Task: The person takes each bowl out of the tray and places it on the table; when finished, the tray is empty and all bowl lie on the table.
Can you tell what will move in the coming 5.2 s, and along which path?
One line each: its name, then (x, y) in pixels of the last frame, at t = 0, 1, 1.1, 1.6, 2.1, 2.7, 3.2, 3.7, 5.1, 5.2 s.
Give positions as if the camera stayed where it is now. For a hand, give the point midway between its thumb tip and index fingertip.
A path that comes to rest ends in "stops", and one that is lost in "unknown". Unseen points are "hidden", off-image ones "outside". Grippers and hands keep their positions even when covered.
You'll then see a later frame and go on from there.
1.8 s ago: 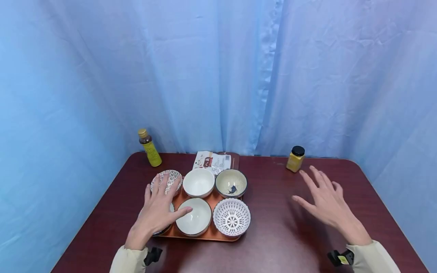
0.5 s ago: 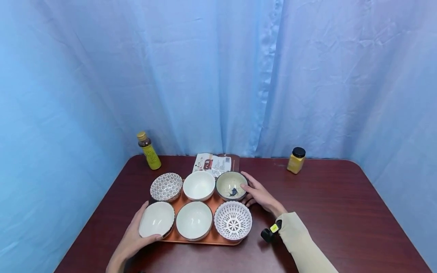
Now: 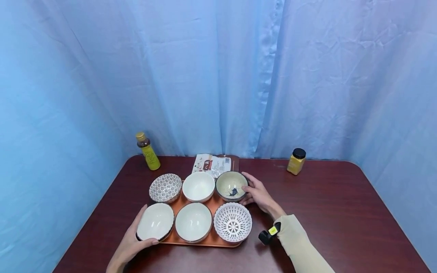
beige bowl with blue motif: (231, 186) (264, 183) stops
white bowl with radial pattern: (233, 222) (233, 222) (233, 222) (233, 222) (233, 222) (233, 222) (233, 222) (233, 222) (297, 185) (302, 186)
right hand: (246, 179) (279, 177) (280, 178) (280, 178) (292, 180) (263, 205) (248, 210) (247, 211) (313, 181) (318, 182)

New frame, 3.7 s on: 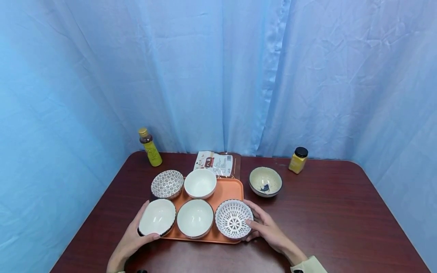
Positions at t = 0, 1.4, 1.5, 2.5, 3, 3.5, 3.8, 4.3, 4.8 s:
white bowl with radial pattern: (234, 219) (299, 184) (304, 184) stops
right hand: (248, 208) (315, 180) (320, 181) (318, 184) (335, 182) (292, 171) (254, 176) (225, 183) (217, 178)

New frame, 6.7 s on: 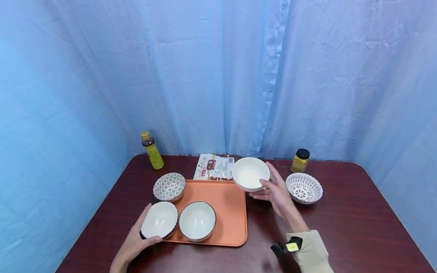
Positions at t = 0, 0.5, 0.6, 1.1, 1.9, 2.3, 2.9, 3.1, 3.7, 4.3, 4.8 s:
plain white bowl: (251, 174) (286, 175) (293, 175) (326, 175) (348, 188) stops
right hand: (267, 170) (302, 170) (308, 170) (343, 174) (363, 188) (360, 190) (378, 187) (373, 179) (280, 178) (224, 203) (211, 209)

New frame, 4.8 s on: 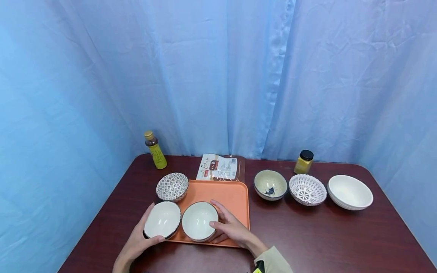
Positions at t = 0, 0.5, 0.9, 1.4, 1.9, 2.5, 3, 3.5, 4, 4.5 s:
white bowl with thin dark rim: (200, 221) (204, 220) (229, 214) (261, 219) (274, 221) stops
right hand: (214, 209) (218, 209) (243, 205) (275, 209) (287, 212) (293, 207) (282, 180) (223, 184) (198, 188) (189, 181)

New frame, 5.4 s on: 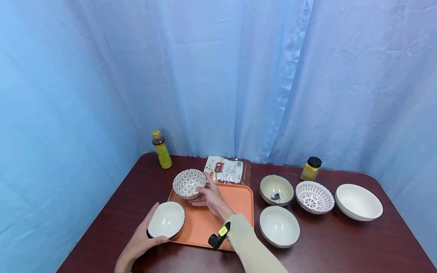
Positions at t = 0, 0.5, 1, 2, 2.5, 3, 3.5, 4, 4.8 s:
diamond-patterned shallow bowl: (189, 184) (206, 181) (249, 193) (329, 226) (328, 236) stops
right hand: (205, 178) (222, 175) (265, 185) (347, 223) (346, 234) (348, 234) (366, 226) (315, 202) (202, 208)

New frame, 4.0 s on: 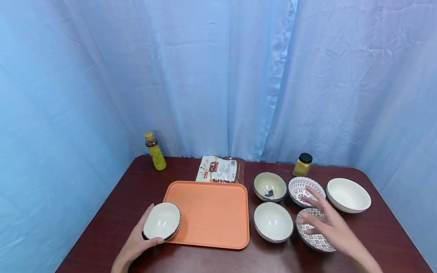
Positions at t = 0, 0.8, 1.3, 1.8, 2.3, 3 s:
white bowl with dark scalloped rim: (162, 221) (162, 221) (162, 222) (161, 222) (173, 217) (211, 204)
left hand: (163, 217) (157, 220) (157, 227) (160, 230) stops
right hand: (306, 197) (198, 207) (181, 207) (179, 208) (189, 206) (227, 195)

